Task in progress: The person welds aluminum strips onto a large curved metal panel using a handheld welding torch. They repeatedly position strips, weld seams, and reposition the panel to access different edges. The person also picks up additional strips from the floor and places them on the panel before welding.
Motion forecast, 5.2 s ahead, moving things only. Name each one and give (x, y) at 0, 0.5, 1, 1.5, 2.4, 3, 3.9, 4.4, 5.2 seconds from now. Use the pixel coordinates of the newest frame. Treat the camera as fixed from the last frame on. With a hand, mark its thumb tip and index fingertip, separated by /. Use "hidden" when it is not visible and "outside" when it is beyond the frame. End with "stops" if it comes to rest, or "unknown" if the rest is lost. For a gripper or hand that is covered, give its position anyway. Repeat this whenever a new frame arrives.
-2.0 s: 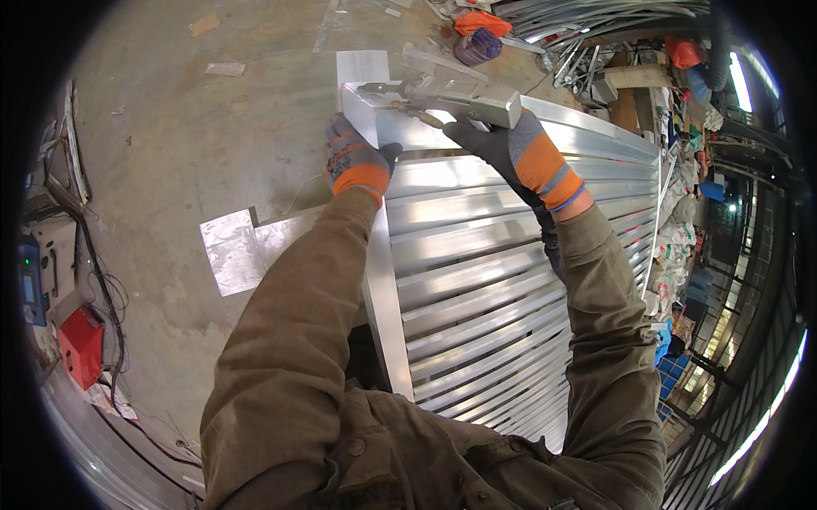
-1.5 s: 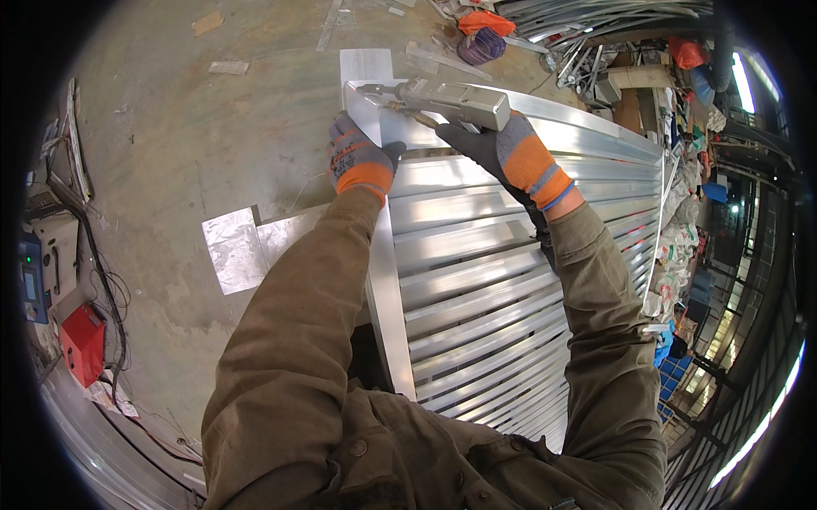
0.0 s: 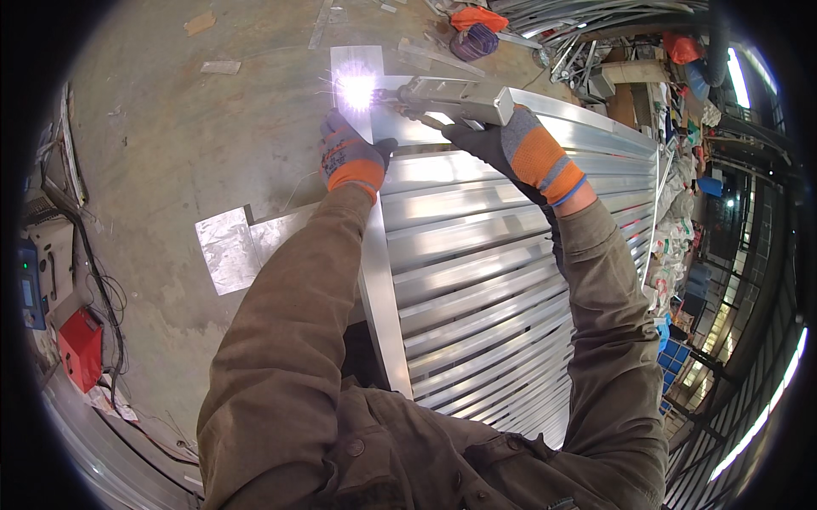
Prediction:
handheld laser welding torch: (457, 101) (462, 102) (499, 125) (543, 253) (460, 158) (444, 149) (438, 149) (446, 152) (447, 154)
black sleeved torch cable: (555, 236) (561, 244) (564, 262) (614, 337) (581, 316) stops
left hand: (388, 143)/(342, 119) (387, 143)/(341, 118) (391, 145)/(339, 116) (382, 141)/(328, 112) (362, 138)/(314, 109) (369, 137)/(318, 109) (366, 139)/(319, 111) (365, 135)/(316, 110) (365, 136)/(333, 111)
right hand: (446, 134)/(451, 118) (456, 138)/(463, 121) (483, 157)/(483, 131) (529, 268)/(519, 251) (449, 179)/(436, 165) (426, 166)/(416, 157) (422, 166)/(413, 158) (430, 168)/(417, 151) (431, 170)/(419, 151)

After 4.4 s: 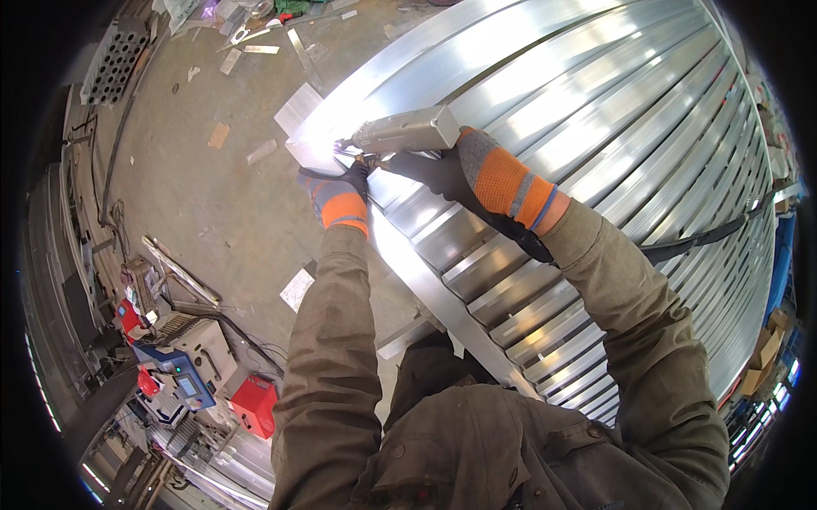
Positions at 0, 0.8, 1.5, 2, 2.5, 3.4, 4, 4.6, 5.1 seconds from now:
handheld laser welding torch: (408, 134) (413, 134) (422, 137) (343, 219) (377, 375) (562, 475) (555, 431) (544, 292) (528, 226)
black sleeved torch cable: (680, 246) (680, 246) (680, 249) (667, 267) (670, 347) outside (611, 492) (564, 450) (579, 412)
left hand: (361, 155)/(312, 163) (350, 163)/(322, 156) (339, 172)/(345, 183) (371, 174)/(369, 162) (508, 360)/(507, 357) (548, 488)/(566, 476) (559, 480)/(566, 471) (563, 393)/(563, 376) (484, 277)/(479, 268)
right hand: (392, 167)/(389, 150) (398, 167)/(392, 148) (409, 171)/(410, 155) (380, 262)/(396, 225) (717, 256)/(735, 245) outside (625, 456)/(616, 446) (558, 365)/(543, 335) (529, 267)/(513, 252)

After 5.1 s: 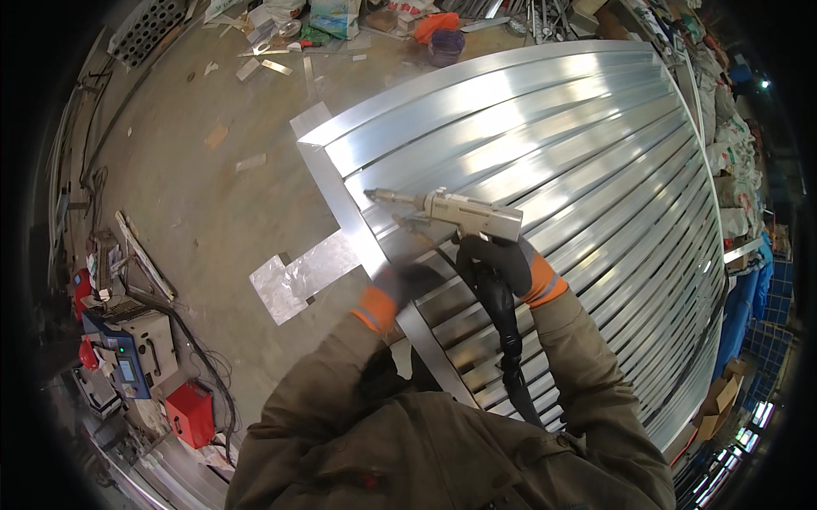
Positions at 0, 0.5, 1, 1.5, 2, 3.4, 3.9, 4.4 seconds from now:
handheld laser welding torch: (470, 217) (412, 148) (398, 151) (395, 155) (394, 156) (397, 157) stops
black sleeved torch cable: (516, 380) (505, 321) (495, 309) (492, 311) (493, 313) (497, 315) stops
left hand: (432, 278)/(429, 275) (309, 190)/(326, 202) (307, 198)/(321, 204) stops
right hand: (468, 244)/(457, 240) (401, 168)/(397, 163) (385, 164)/(385, 166) (381, 169)/(383, 171) (380, 173)/(376, 169) (380, 173)/(381, 180) (382, 173)/(378, 173) (385, 176)/(387, 182)

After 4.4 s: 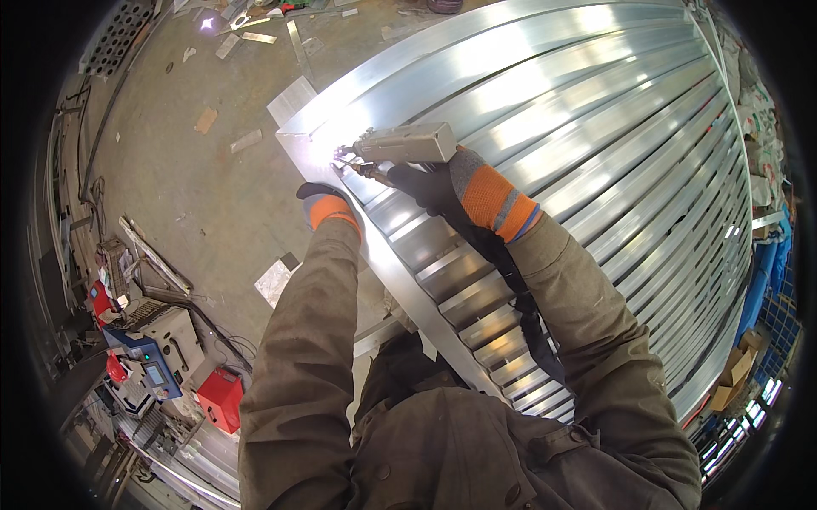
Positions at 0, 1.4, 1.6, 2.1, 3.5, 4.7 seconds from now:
handheld laser welding torch: (407, 145) (410, 141) (409, 141) (404, 143) (406, 145) (488, 186)
black sleeved torch cable: (535, 337) (538, 336) (534, 333) (532, 333) (541, 334) (572, 349)
left hand: (311, 185)/(328, 190) (302, 187)/(320, 185) (301, 187)/(319, 185) (307, 183)/(323, 182) (301, 183)/(320, 183) (312, 181)/(311, 184)
right hand: (389, 170)/(393, 171) (389, 164)/(391, 165) (384, 166)/(384, 160) (385, 167)/(388, 168) (384, 169)/(390, 170) (498, 230)/(497, 185)

